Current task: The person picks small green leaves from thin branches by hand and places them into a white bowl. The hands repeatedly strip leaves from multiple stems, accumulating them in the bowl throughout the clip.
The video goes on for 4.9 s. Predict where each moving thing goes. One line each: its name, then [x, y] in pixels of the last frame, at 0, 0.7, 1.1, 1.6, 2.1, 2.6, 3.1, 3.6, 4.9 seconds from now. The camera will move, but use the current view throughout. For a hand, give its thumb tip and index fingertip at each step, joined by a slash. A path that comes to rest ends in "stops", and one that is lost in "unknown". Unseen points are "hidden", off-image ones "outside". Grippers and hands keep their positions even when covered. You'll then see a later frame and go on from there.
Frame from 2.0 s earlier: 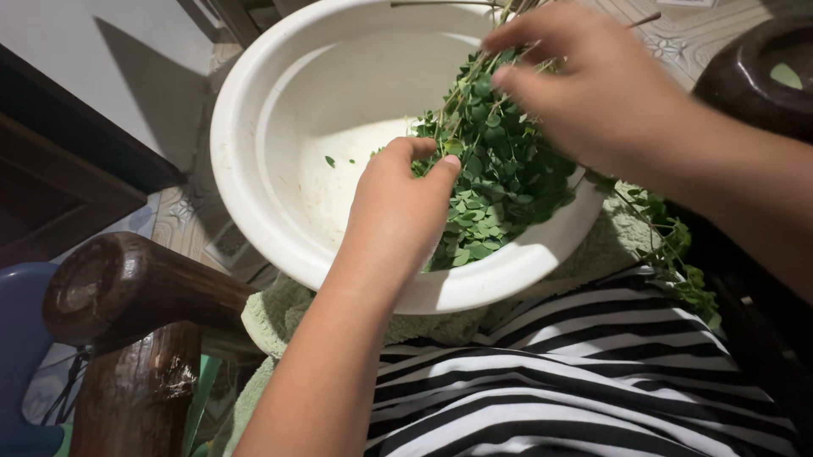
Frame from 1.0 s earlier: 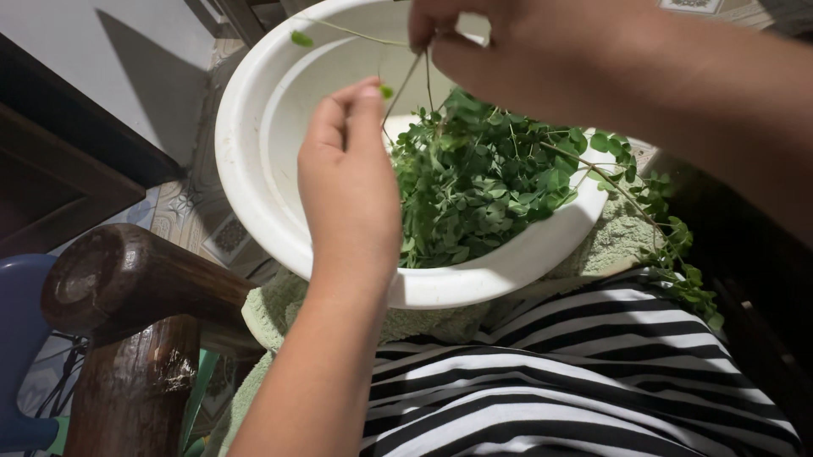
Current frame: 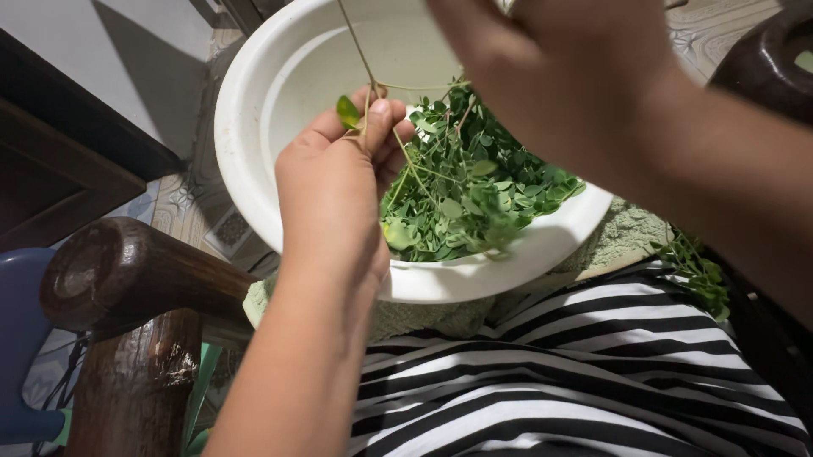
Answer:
thin, mostly bare stem with a few yellowish leaves: [391, 124] [399, 115] [557, 79] hidden hidden hidden hidden hidden hidden
long leafy moringa branch: hidden hidden [478, 117] [478, 117] [476, 139] [497, 158] [466, 191] [495, 206] [473, 192]
left hand: [385, 106]/[388, 89] [380, 102]/[372, 88] [404, 117]/[398, 97] [406, 117]/[408, 93] [403, 118]/[410, 97] [380, 102]/[398, 90] [438, 104]/[439, 80] [455, 132]/[462, 113] [403, 94]/[423, 100]

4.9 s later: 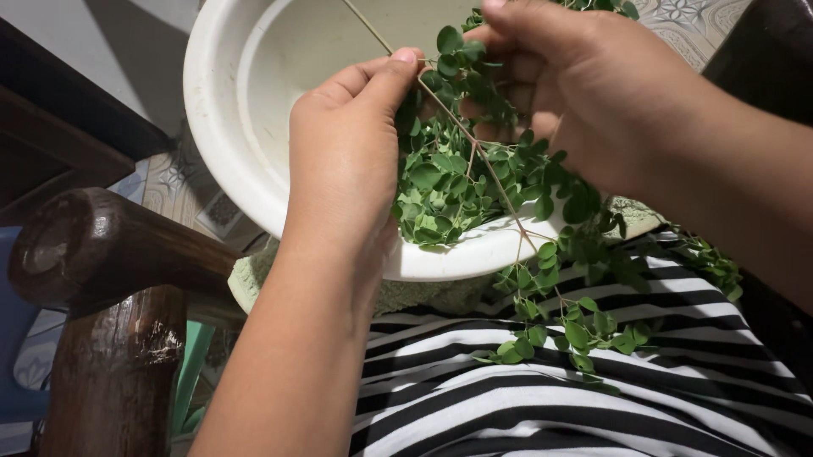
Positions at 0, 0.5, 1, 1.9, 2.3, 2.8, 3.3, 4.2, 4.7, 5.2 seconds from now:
left hand: [406, 52]/[428, 61] [428, 71]/[434, 73] [433, 74]/[441, 81] [432, 64]/[447, 70] [431, 59]/[444, 72] [422, 61]/[433, 68] [428, 62]/[441, 66] [431, 59]/[444, 64] [422, 64]/[436, 67] [421, 56]/[435, 63]
right hand: [490, 16]/[469, 56] [474, 56]/[465, 76] [481, 57]/[480, 72] [487, 45]/[476, 63] [503, 24]/[484, 54] [496, 40]/[483, 67] [494, 39]/[486, 65] [491, 31]/[475, 64] [497, 31]/[478, 74] [504, 24]/[497, 53]

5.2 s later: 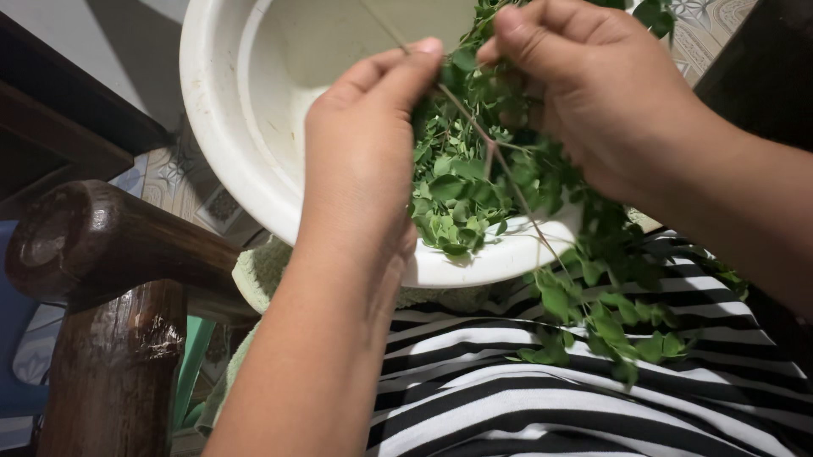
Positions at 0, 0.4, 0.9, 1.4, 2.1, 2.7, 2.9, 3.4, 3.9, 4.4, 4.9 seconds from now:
left hand: [428, 48]/[441, 56] [430, 43]/[444, 53] [441, 48]/[455, 52] [446, 54]/[458, 61] [422, 51]/[443, 71] [446, 64]/[463, 68] [436, 58]/[451, 64] [437, 57]/[449, 56] [430, 55]/[446, 57] [421, 45]/[432, 52] [448, 56]/[460, 55]
right hand: [513, 16]/[504, 46] [490, 43]/[476, 64] [476, 63]/[460, 72] [475, 85]/[466, 100] [490, 71]/[479, 97] [491, 48]/[479, 67] [504, 32]/[493, 49] [486, 40]/[472, 75] [483, 48]/[463, 86] [492, 38]/[471, 49] [487, 40]/[485, 47]

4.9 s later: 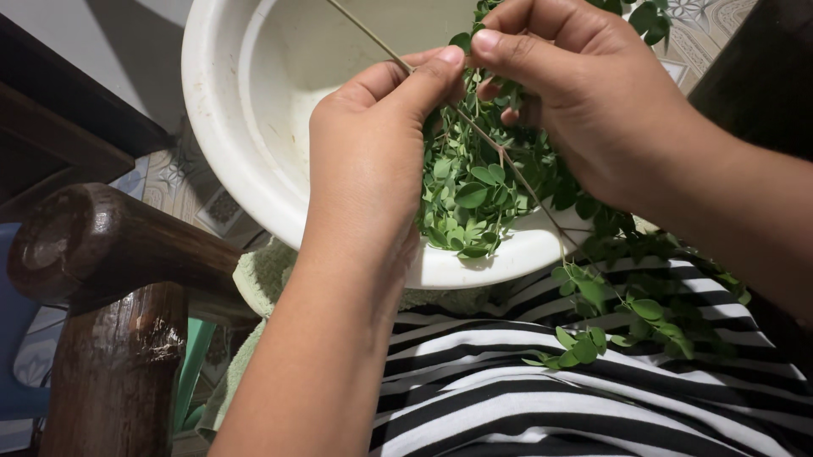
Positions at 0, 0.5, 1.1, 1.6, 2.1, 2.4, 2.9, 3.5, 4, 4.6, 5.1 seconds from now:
long leafy moringa branch: [504, 155] [502, 154] [514, 158] [492, 153] [476, 153] [478, 156] [477, 156] [473, 154] [468, 152] [452, 139] [457, 143]
left hand: [449, 57]/[461, 56] [443, 55]/[456, 57] [464, 61]/[477, 65] [442, 48]/[458, 49] [443, 53]/[450, 58] [445, 57]/[450, 65] [444, 56]/[449, 60] [440, 54]/[444, 58] [431, 52]/[433, 60] [399, 39]/[405, 52] [413, 42]/[415, 52]
right hand: [488, 41]/[486, 48] [506, 30]/[501, 42] [501, 34]/[483, 50] [480, 55]/[466, 66] [484, 56]/[478, 69] [501, 40]/[500, 54] [493, 43]/[488, 59] [493, 57]/[479, 72] [485, 75]/[477, 91] [506, 36]/[471, 51] [495, 59]/[472, 85]

